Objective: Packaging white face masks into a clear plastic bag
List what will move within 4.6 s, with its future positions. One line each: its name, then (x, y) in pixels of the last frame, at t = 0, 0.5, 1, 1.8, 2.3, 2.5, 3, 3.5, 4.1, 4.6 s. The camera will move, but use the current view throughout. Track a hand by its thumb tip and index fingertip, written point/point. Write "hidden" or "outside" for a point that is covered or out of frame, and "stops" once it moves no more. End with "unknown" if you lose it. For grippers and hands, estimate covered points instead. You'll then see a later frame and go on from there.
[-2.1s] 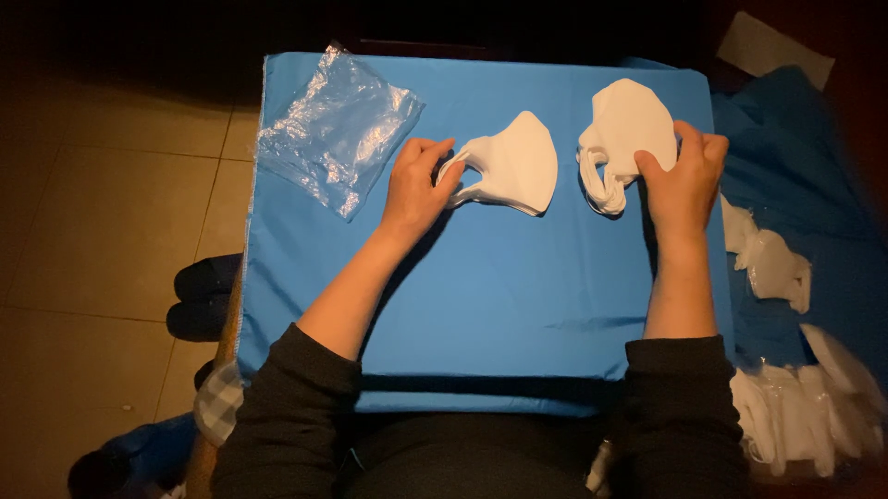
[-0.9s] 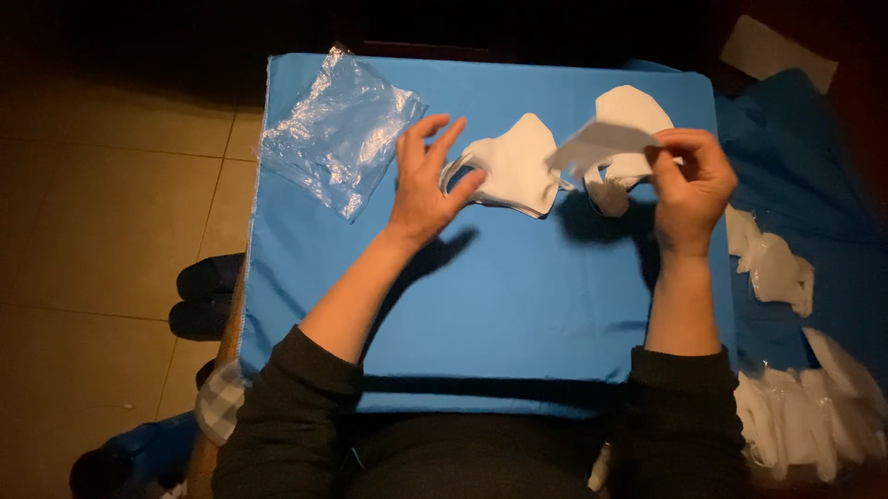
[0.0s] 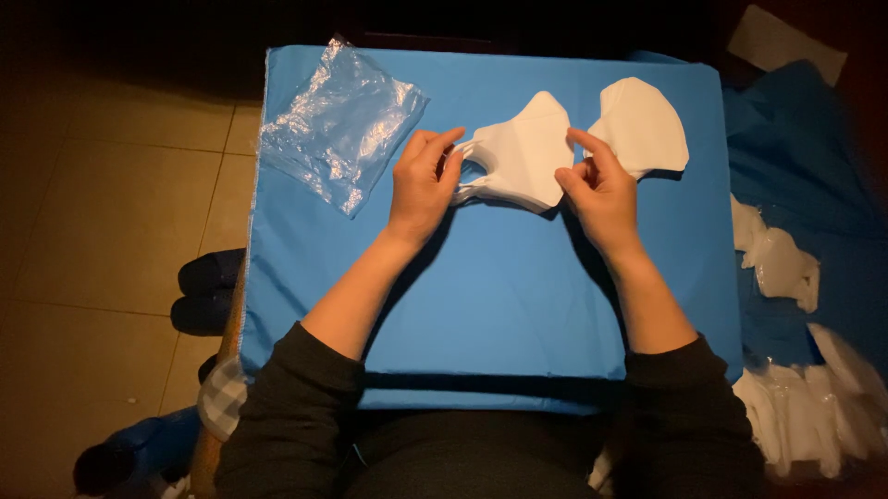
white folded face mask: (644, 128) (644, 128) (644, 128) (642, 125) (651, 117) (651, 106) (557, 132) (527, 151) (521, 157) (520, 153)
left hand: (456, 153)/(461, 128) (468, 172)/(462, 144) (459, 166)/(459, 145) (464, 156)/(455, 137) (460, 157)/(456, 137) (461, 155)/(456, 132) (488, 172)/(471, 113) (457, 154)/(462, 129) (455, 167)/(463, 143) (466, 159)/(447, 128)
right hand: (561, 170)/(572, 134) (550, 176)/(545, 155) (553, 179)/(546, 159) (644, 154)/(688, 125) (688, 133)/(689, 134) (686, 131)/(694, 123) (587, 162)/(613, 123) (558, 172)/(569, 135) (552, 178)/(544, 157) (624, 145)/(621, 128)

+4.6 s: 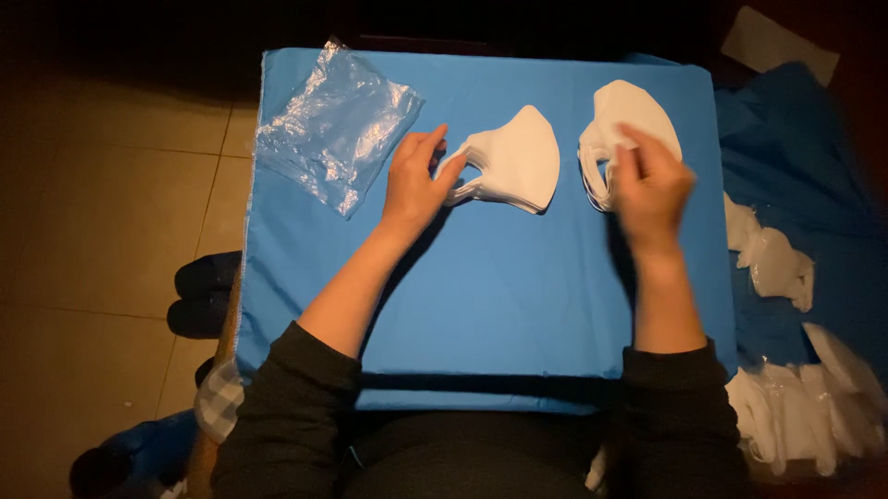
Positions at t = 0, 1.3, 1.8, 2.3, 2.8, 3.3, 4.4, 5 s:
white folded face mask: (634, 121) (638, 123) (642, 122) (580, 139) (532, 147) (520, 157) stops
left hand: (463, 160)/(445, 130) (454, 155)/(445, 128) (455, 155)/(446, 128) (497, 193)/(480, 120) (457, 153)/(458, 118) (469, 163)/(461, 137) (458, 158)/(454, 134) (455, 159)/(453, 134)
right hand: (620, 145)/(617, 129) (672, 145)/(680, 124) (681, 136)/(682, 130) (611, 155)/(622, 152) (562, 167)/(581, 124) (552, 173)/(549, 145) (649, 147)/(694, 116) (674, 141)/(678, 136)

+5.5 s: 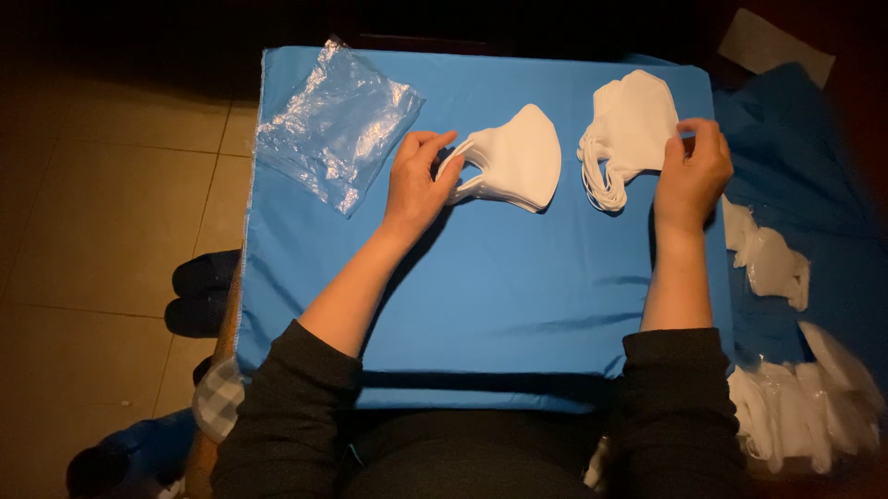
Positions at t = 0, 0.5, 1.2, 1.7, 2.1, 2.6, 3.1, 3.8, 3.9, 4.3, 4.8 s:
white folded face mask: (640, 123) (647, 104) (544, 131) (524, 152) stops
white folded face mask: hidden hidden (635, 128) (635, 128) (635, 128) (635, 128) (635, 128) (637, 124) (637, 124) (642, 123) (588, 129)
left hand: (455, 159)/(453, 134) (467, 157)/(455, 125) (474, 160)/(464, 113) (454, 154)/(460, 132) (457, 164)/(463, 142) (460, 163)/(457, 137) (457, 156)/(453, 133) (456, 155)/(454, 132) (456, 155)/(454, 132) (458, 156)/(454, 131) (489, 199)/(485, 120)
right hand: (678, 143)/(679, 129) (684, 128)/(694, 128) (578, 157)/(603, 117) (555, 173)/(555, 147) (551, 177)/(545, 156) (562, 170)/(560, 147) (655, 149)/(691, 119) (661, 150)/(677, 127) (663, 149)/(678, 127) (677, 140)/(679, 134) (634, 146)/(634, 140)

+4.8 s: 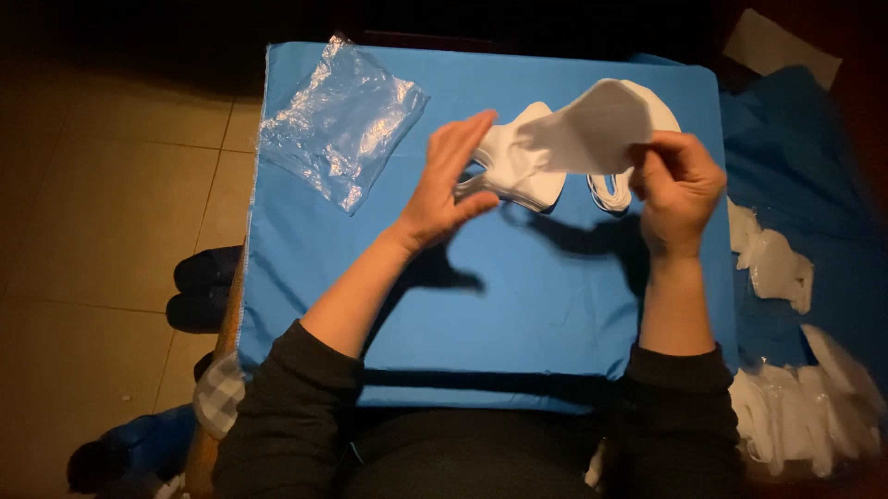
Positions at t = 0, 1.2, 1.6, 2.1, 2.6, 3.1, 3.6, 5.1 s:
white folded face mask: (595, 130) (526, 157) (524, 157) (526, 156) (526, 156) (526, 156) (526, 156) hidden
white folded face mask: (658, 115) (658, 115) (658, 115) (658, 115) (642, 126) (651, 127) (659, 108) (529, 156)
left hand: (494, 200)/(491, 119) (475, 165)/(466, 131) (456, 164)/(465, 129) (465, 154)/(452, 121) (464, 153)/(453, 122) (466, 154)/(454, 124) (462, 154)/(457, 124) (460, 162)/(468, 137)
right hand: (640, 147)/(641, 142) (555, 177)/(552, 154) (554, 178)/(548, 157) (655, 148)/(684, 115) (656, 151)/(690, 125) (677, 151)/(693, 121) (704, 130)/(699, 121) (556, 178)/(553, 154)

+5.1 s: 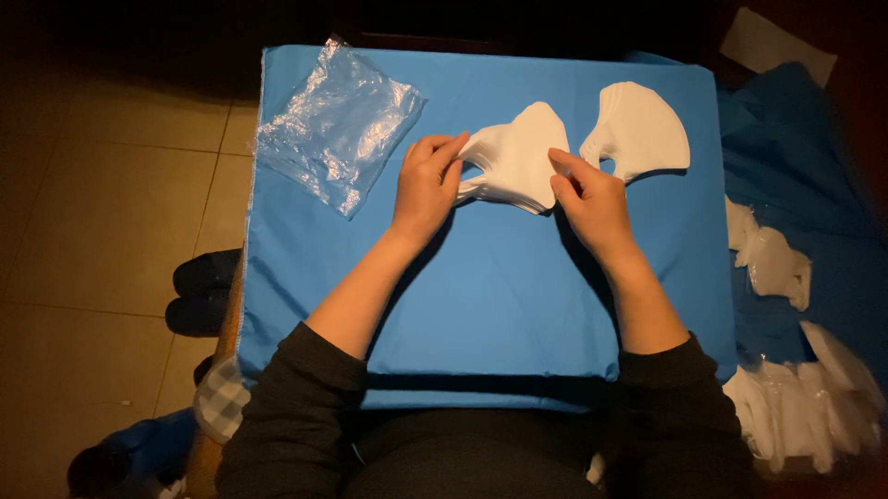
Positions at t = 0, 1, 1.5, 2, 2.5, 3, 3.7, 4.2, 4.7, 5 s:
white folded face mask: (644, 130) (644, 130) (646, 124) (586, 128) (537, 136) (524, 156) (528, 163) stops
left hand: (458, 161)/(466, 136) (468, 159)/(458, 129) (465, 159)/(459, 131) (488, 174)/(463, 109) (455, 146)/(453, 115) (463, 167)/(466, 133) (469, 165)/(459, 133) stops
right hand: (555, 176)/(551, 152) (651, 152)/(697, 110) (662, 145)/(685, 113) (623, 150)/(621, 143) (569, 157)/(591, 117) (555, 175)/(558, 143) (604, 147)/(603, 124) (648, 151)/(692, 119) (677, 148)/(687, 128) (681, 132)/(688, 134)

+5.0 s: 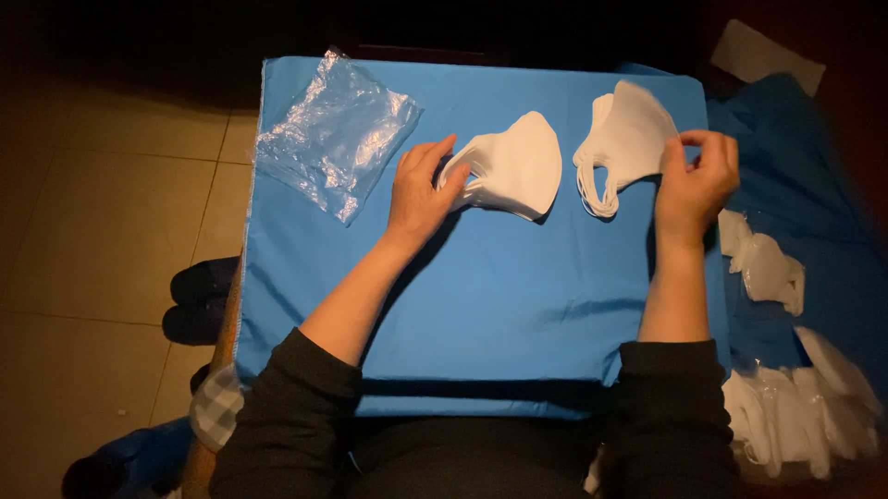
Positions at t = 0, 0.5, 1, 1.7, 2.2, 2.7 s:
white folded face mask: (637, 133) (577, 135) (534, 143) (523, 161) stops
left hand: (469, 169)/(454, 137) (493, 201)/(474, 123) (457, 155)/(450, 121) (463, 174)/(460, 141) (455, 171)/(460, 146) (467, 166)/(457, 139)
right hand: (673, 139)/(681, 141) (600, 158)/(617, 147) (565, 169)/(589, 125) (549, 183)/(557, 147) (547, 181)/(553, 145) (644, 156)/(674, 122)

